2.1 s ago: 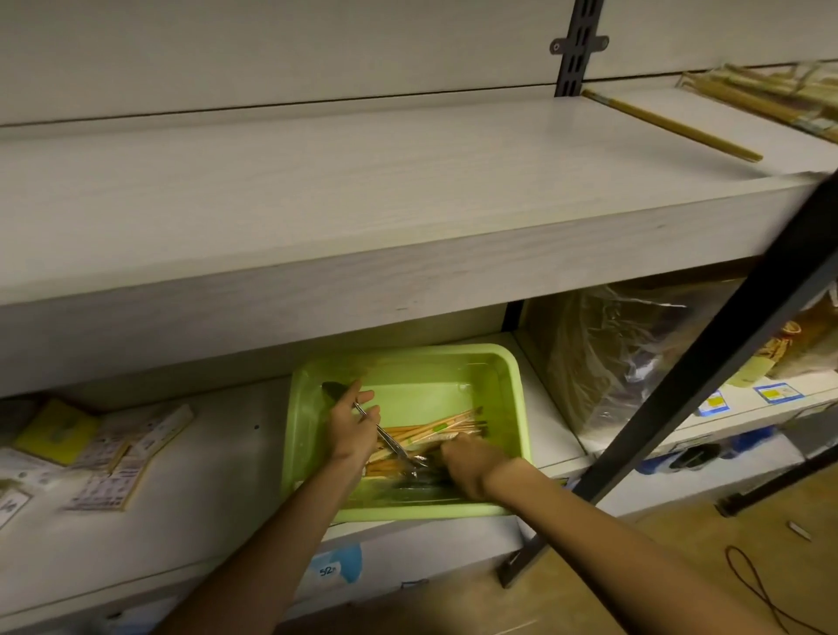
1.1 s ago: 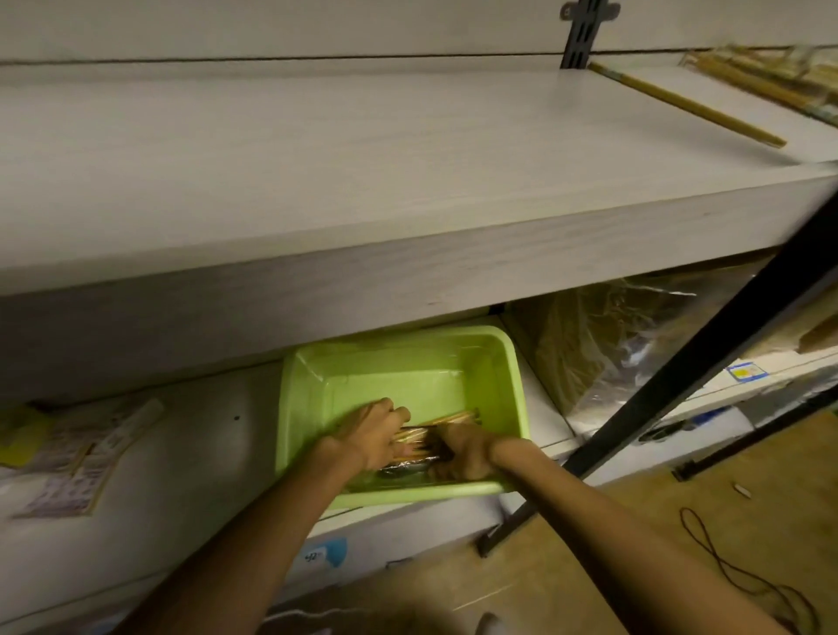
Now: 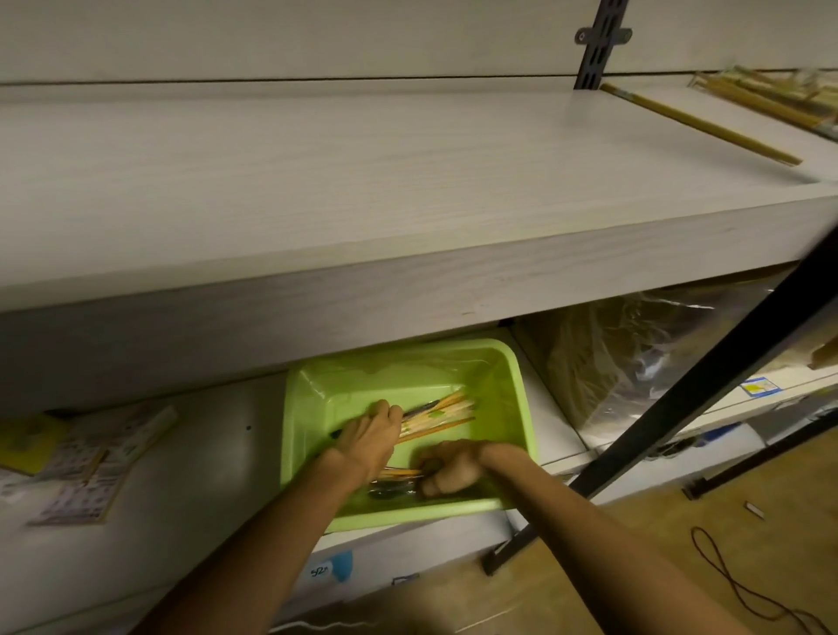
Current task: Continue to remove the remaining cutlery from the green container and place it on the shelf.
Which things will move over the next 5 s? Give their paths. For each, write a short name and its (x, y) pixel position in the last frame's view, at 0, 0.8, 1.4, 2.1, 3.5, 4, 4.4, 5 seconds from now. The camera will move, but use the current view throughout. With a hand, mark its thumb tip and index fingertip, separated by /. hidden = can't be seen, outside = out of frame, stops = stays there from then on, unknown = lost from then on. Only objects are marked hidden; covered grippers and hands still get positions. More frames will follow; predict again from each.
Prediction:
bundle of wrapped and wooden chopsticks: (409, 423) (368, 429) (378, 379) (617, 454) outside outside outside (819, 120)
bundle of chopsticks mixed with cutlery: (429, 482) (399, 489) (458, 409) (702, 461) outside outside (829, 124) outside
left hand: (376, 433)/(392, 415) (345, 435)/(367, 414) (359, 382)/(375, 357) (629, 517)/(592, 511) outside outside outside/(815, 72) (831, 38)/(795, 47)
right hand: (421, 492)/(414, 469) (389, 509)/(393, 497) (441, 417)/(436, 390) (813, 578)/(809, 565) outside outside outside outside

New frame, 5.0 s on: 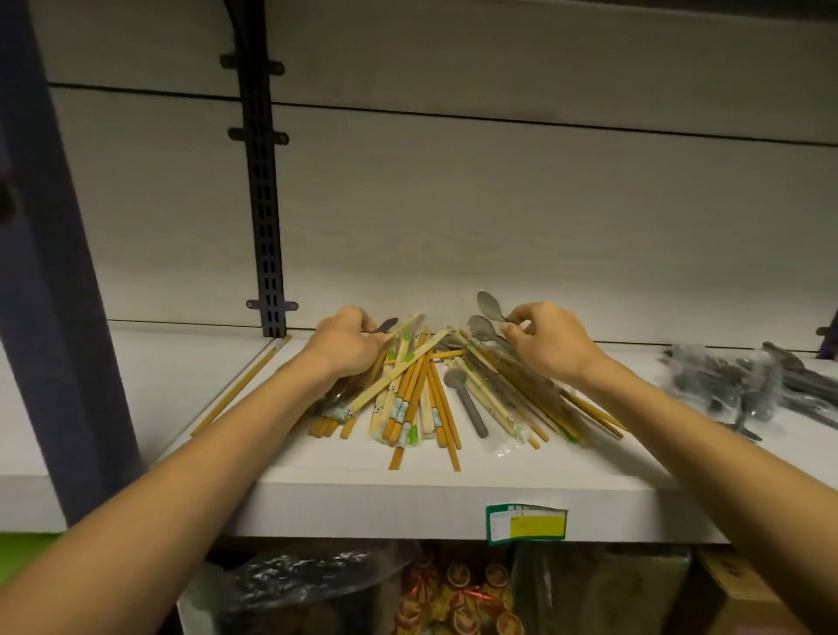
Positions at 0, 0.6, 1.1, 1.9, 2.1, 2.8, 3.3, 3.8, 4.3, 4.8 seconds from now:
bundle of wrapped and wooden chopsticks: (377, 390) (394, 389) stops
bunch of plastic-wrapped metal spoons and knife: (504, 330) (507, 358) (510, 345) (532, 336) (540, 325) (458, 326) (438, 330) (432, 317) (508, 243) (526, 246)
small bunch of wrapped metal cutlery: (367, 347) hidden hidden (339, 390) (339, 390) (352, 366) (335, 345) (360, 327) (371, 350) (360, 339)
pale chopstick pair in green-printed wrapper: hidden (381, 334) (382, 328) (457, 350) (462, 350) (334, 349) (321, 333) (349, 315) (356, 344) (348, 331)
left hand: (385, 326)/(374, 328) (379, 330)/(373, 339) (383, 322)/(382, 331) (487, 392)/(461, 367) (474, 367)/(462, 363) (378, 367)/(351, 353) (349, 342)/(331, 348) (394, 324)/(363, 331) (386, 374)/(367, 356) (378, 362)/(360, 338)
right hand: (499, 319)/(500, 330) (489, 360)/(495, 362) (470, 373)/(499, 357) (529, 355)/(531, 339) (529, 331)/(533, 324) (452, 342)/(461, 342) (440, 341)/(444, 345) (438, 328)/(446, 335) (494, 237)/(493, 243) (516, 237)/(509, 239)

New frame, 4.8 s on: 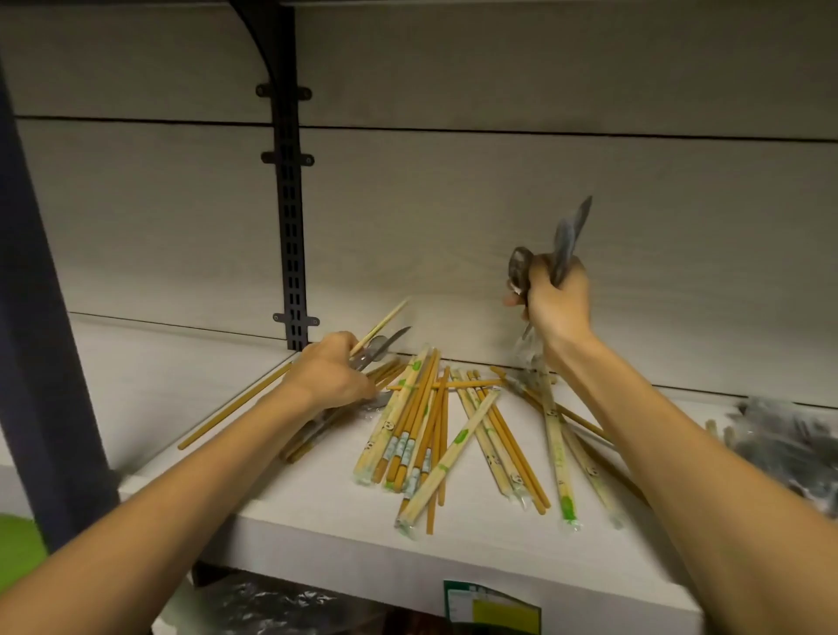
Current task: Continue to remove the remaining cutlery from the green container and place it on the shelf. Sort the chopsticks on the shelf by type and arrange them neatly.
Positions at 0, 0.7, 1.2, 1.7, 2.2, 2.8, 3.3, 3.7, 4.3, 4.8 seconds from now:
bunch of plastic-wrapped metal spoons and knife: (550, 272) (512, 314) (574, 268) outside outside outside outside stops
small bunch of wrapped metal cutlery: (360, 364) (329, 349) (381, 333) outside outside outside (811, 455) stops
pale chopstick pair in green-printed wrapper: (351, 354) (321, 339) (345, 344) (822, 470) outside outside (804, 395) (697, 394) (391, 377) (399, 419)
left hand: (378, 389)/(363, 362) (351, 348)/(339, 345) (398, 340)/(403, 330) outside/(836, 430) outside outside/(833, 401) (821, 366)/(786, 386) (737, 345)/(695, 377) (440, 348)/(408, 370) (473, 395)/(458, 379)
right hand: (541, 261)/(534, 263) (486, 282)/(482, 300) (519, 234)/(515, 251) outside outside outside outside outside (622, 427)/(622, 382) (689, 514)/(693, 487)

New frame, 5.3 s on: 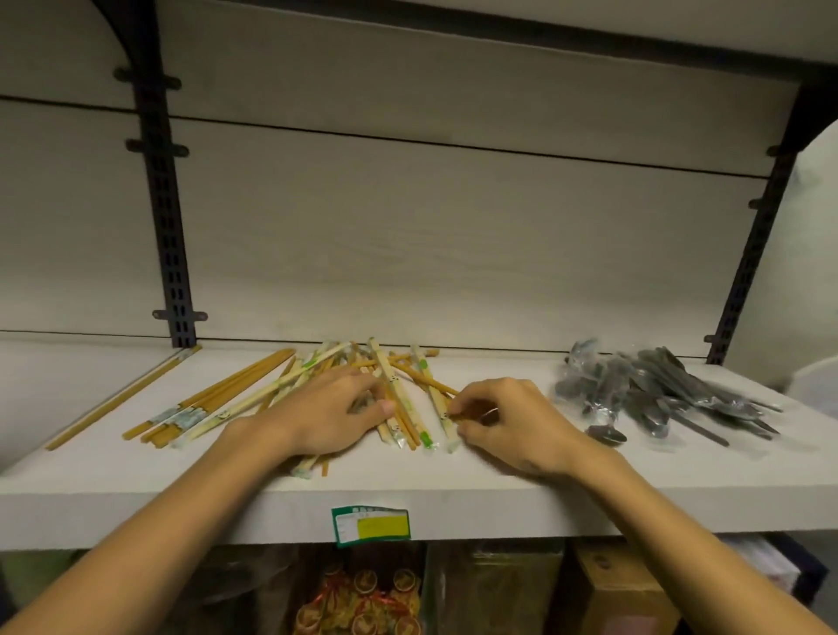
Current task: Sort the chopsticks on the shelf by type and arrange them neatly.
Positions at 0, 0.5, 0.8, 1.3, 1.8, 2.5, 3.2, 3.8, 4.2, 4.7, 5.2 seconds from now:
bundle of wrapped and wooden chopsticks: (308, 406) (303, 404) (291, 407) (274, 407) (257, 400) (283, 396) (244, 397) hidden hidden hidden hidden
bundle of chopsticks mixed with cutlery: (419, 397) (408, 403) (393, 405) (350, 408) (351, 405) (370, 405) (387, 390) hidden hidden hidden hidden
bunch of brown chopsticks with blue bands: (216, 398) (244, 388) (243, 388) (239, 389) (235, 386) (243, 380) (217, 415) (214, 411) (200, 416) (224, 418) (219, 415)
single brown chopstick with blue band: (123, 398) (123, 398) (123, 398) (179, 382) hidden hidden hidden hidden hidden hidden hidden
single brown chopstick with blue band: hidden hidden hidden hidden hidden hidden (451, 391) (559, 412) stops
left hand: (397, 401)/(387, 402) (315, 388)/(298, 389) (282, 378)/(278, 370) (247, 382)/(234, 388) (275, 425)/(296, 385) (309, 404)/(326, 379) (207, 399)/(223, 373) (172, 408)/(195, 395) (143, 403)/(159, 384) (156, 396)/(174, 389) (164, 403)/(180, 403)
right hand: (459, 423)/(445, 413) (404, 398)/(403, 398) (368, 393)/(366, 383) (311, 393)/(315, 364) (310, 394)/(326, 365) (336, 414)/(337, 377) (222, 420)/(211, 371) (218, 419)/(227, 419) (202, 431)/(139, 420) (205, 429)/(164, 432) (201, 429)/(160, 439)

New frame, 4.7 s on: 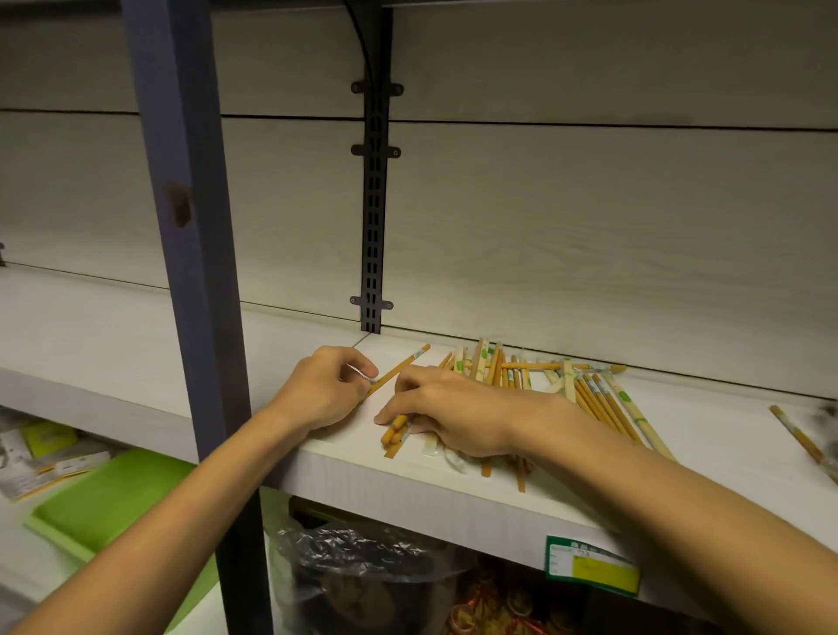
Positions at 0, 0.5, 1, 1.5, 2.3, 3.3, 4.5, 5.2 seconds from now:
bunch of brown chopsticks with blue bands: (416, 406) (417, 404) (487, 290) (505, 321) (426, 386) (407, 394) stops
few brown chopsticks with blue bands: hidden hidden hidden hidden hidden (492, 389) (493, 414) (531, 386)
left hand: (366, 376)/(380, 371) (371, 383)/(384, 385) (392, 359)/(399, 359) (473, 355)/(471, 366) (444, 380)/(433, 369) (440, 374)/(442, 371) (459, 405)/(447, 408) (483, 412)/(443, 403)
right hand: (409, 415)/(374, 410) (408, 414)/(376, 417) (519, 254)/(512, 255) (530, 280)/(520, 299) (508, 405)/(512, 413) (487, 367)/(471, 377) (483, 413)/(454, 397) (536, 407)/(514, 389)

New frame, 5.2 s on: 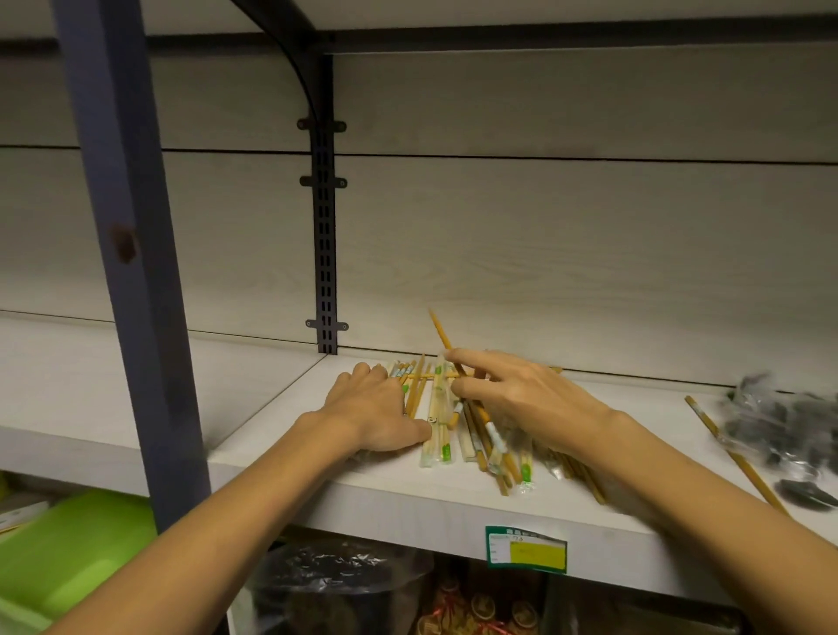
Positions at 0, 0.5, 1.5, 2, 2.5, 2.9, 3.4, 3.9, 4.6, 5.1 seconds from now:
few brown chopsticks with blue bands: (471, 393) (472, 409) (370, 389) (427, 343) (401, 345) (392, 407) (400, 384) (400, 384) hidden hidden
single brown chopstick with blue band: hidden hidden hidden hidden hidden hidden (483, 444) (471, 431) (486, 415) (484, 337)
two wrapped pale chopstick pairs: hidden hidden (555, 437) (555, 437) (555, 437) (555, 437) (555, 437) (555, 437) (556, 440) (583, 460)
left hand: (431, 421)/(395, 415) (409, 399)/(390, 426) (343, 391)/(352, 417) (350, 317)/(381, 386) (405, 372)/(386, 337) (404, 387)/(409, 374) (426, 402)/(427, 397) (457, 417)/(462, 414) (479, 410)/(479, 410) (476, 345)/(491, 338)
right hand: (478, 412)/(457, 397) (487, 388)/(480, 387) (401, 360)/(372, 349) (444, 338)/(425, 331) (407, 304)/(401, 321) (454, 362)/(458, 367) (459, 413)/(459, 417) (454, 430)/(482, 435) (473, 407)/(518, 433) (556, 426)/(561, 433)

